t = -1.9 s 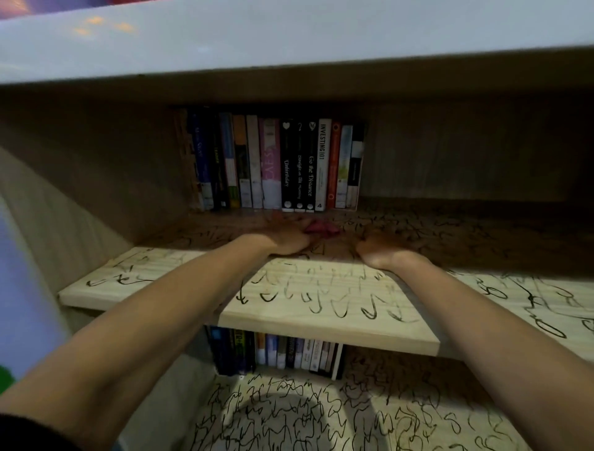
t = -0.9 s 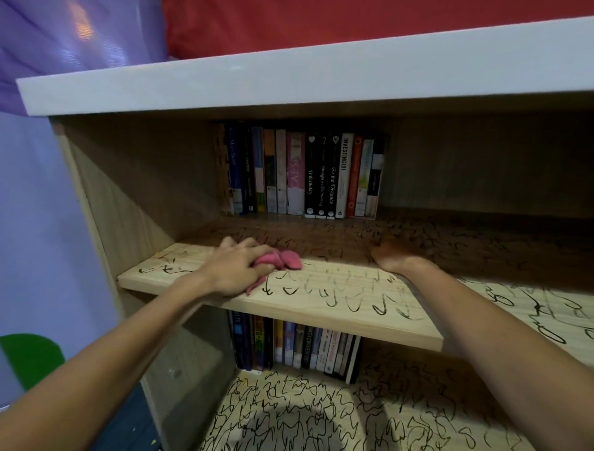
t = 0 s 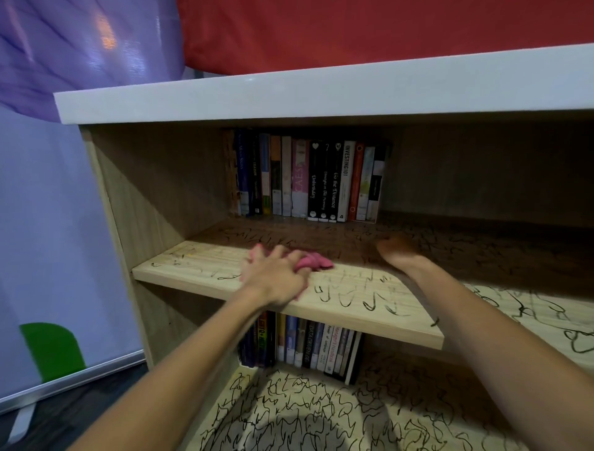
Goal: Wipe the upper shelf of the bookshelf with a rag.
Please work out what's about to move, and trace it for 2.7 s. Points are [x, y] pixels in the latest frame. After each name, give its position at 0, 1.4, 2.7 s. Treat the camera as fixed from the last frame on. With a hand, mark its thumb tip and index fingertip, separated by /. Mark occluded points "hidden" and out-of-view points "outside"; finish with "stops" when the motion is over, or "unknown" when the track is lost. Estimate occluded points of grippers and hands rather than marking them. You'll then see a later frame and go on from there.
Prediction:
pink rag: [299, 260] [292, 262] [254, 273]
left hand: [309, 266]/[310, 255] [308, 279]/[305, 258] [263, 281]/[266, 266]
right hand: [378, 239]/[376, 244] [449, 265]/[447, 265] [343, 251]/[356, 253]

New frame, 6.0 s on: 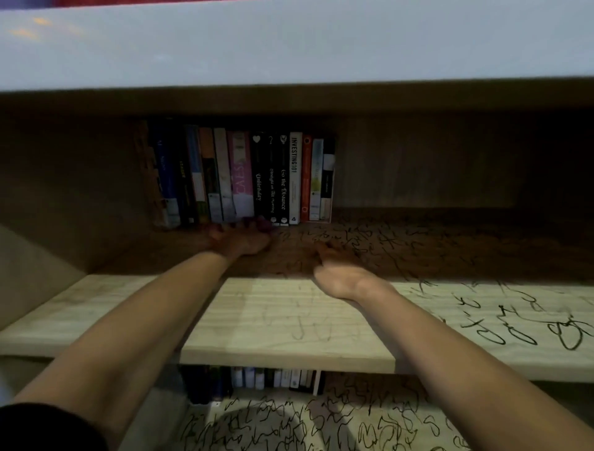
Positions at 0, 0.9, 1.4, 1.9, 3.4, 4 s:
pink rag: [252, 226] [274, 246] [106, 294] [251, 289] [233, 297] [235, 257]
left hand: [268, 232]/[259, 216] [279, 250]/[294, 241] [110, 306]/[115, 283] [263, 283]/[269, 273] [183, 282]/[179, 266] [181, 281]/[180, 264]
right hand: [310, 260]/[306, 243] [332, 253]/[333, 254] [320, 262]/[323, 259] [322, 256]/[324, 259] [217, 307]/[214, 285] [226, 259]/[223, 250]

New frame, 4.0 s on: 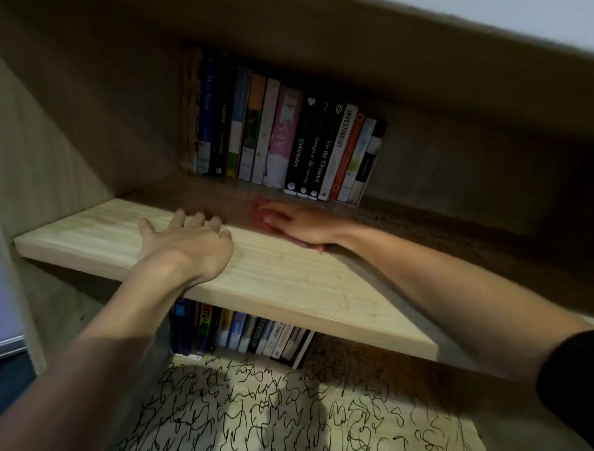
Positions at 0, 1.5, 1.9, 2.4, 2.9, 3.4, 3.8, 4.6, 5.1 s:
pink rag: [269, 216] [297, 226] [381, 234] [523, 296] outside outside [516, 352] outside outside
left hand: [221, 226]/[216, 209] [219, 225]/[216, 209] [218, 228]/[216, 211] [225, 228]/[214, 224] [365, 262]/[345, 246] [365, 263]/[346, 243] [365, 262]/[345, 244] [458, 297]/[427, 267] [464, 291]/[422, 264]
right hand: [263, 216]/[256, 207] [282, 227]/[277, 215] [357, 223]/[356, 216] [502, 283]/[494, 276] [585, 315]/[572, 297] [593, 339]/[570, 318] [461, 324]/[446, 299] outside outside

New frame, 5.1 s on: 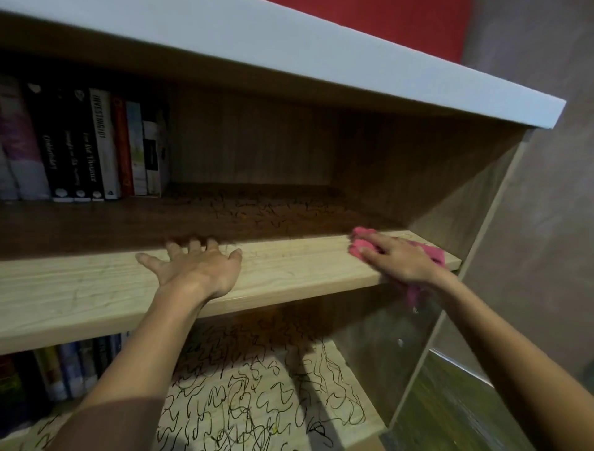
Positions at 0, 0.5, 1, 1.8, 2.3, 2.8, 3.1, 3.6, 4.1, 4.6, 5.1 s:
pink rag: [385, 249] [332, 255] [301, 241] [331, 251] [354, 255] [423, 253] [355, 237] [334, 228] [284, 218] [264, 223] [227, 236]
left hand: [233, 248]/[207, 236] [233, 248]/[208, 235] [235, 247]/[209, 235] [222, 244]/[207, 233] [225, 245]/[207, 235] [225, 247]/[209, 234] [221, 246]/[213, 237] [147, 251]/[140, 237] stops
right hand: [354, 243]/[354, 230] [303, 263]/[292, 242] [273, 241]/[273, 231] [314, 256]/[300, 237] [328, 258]/[317, 238] [399, 243]/[399, 228] [296, 232]/[305, 228] [302, 227]/[307, 233] [273, 215]/[277, 206] [249, 226]/[252, 216] [219, 241]/[207, 233]

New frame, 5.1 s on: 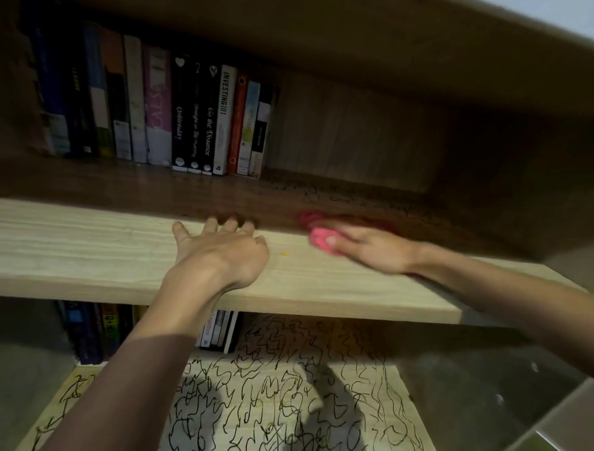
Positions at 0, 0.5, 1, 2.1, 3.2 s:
pink rag: [330, 231] [281, 248] [352, 265] [498, 267] [383, 209]
left hand: [255, 232]/[247, 212] [221, 207]/[221, 215] [270, 235]/[261, 217] [358, 226]/[330, 212] [355, 220]/[330, 202]
right hand: [323, 235]/[307, 223] [248, 261]/[236, 232] [324, 279]/[308, 247] [476, 258]/[458, 240] [379, 207]/[378, 197]

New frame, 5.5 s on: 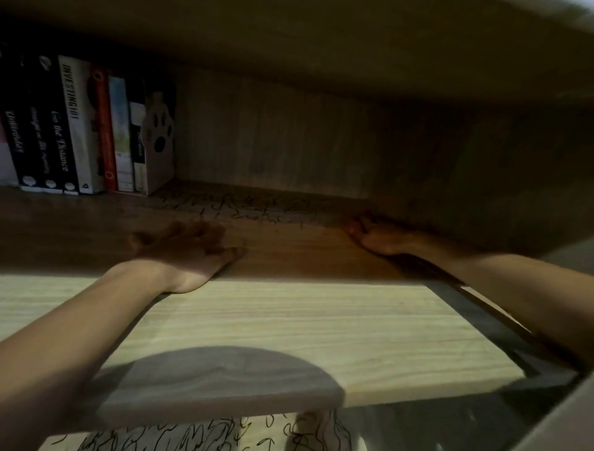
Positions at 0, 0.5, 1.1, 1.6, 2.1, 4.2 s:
pink rag: [358, 226] [346, 201] [329, 205] [370, 246] [384, 286] hidden
right hand: [344, 231]/[350, 219] [337, 204]/[337, 202] [318, 205]/[324, 195] [354, 242]/[361, 229] [343, 276]/[356, 262] unknown

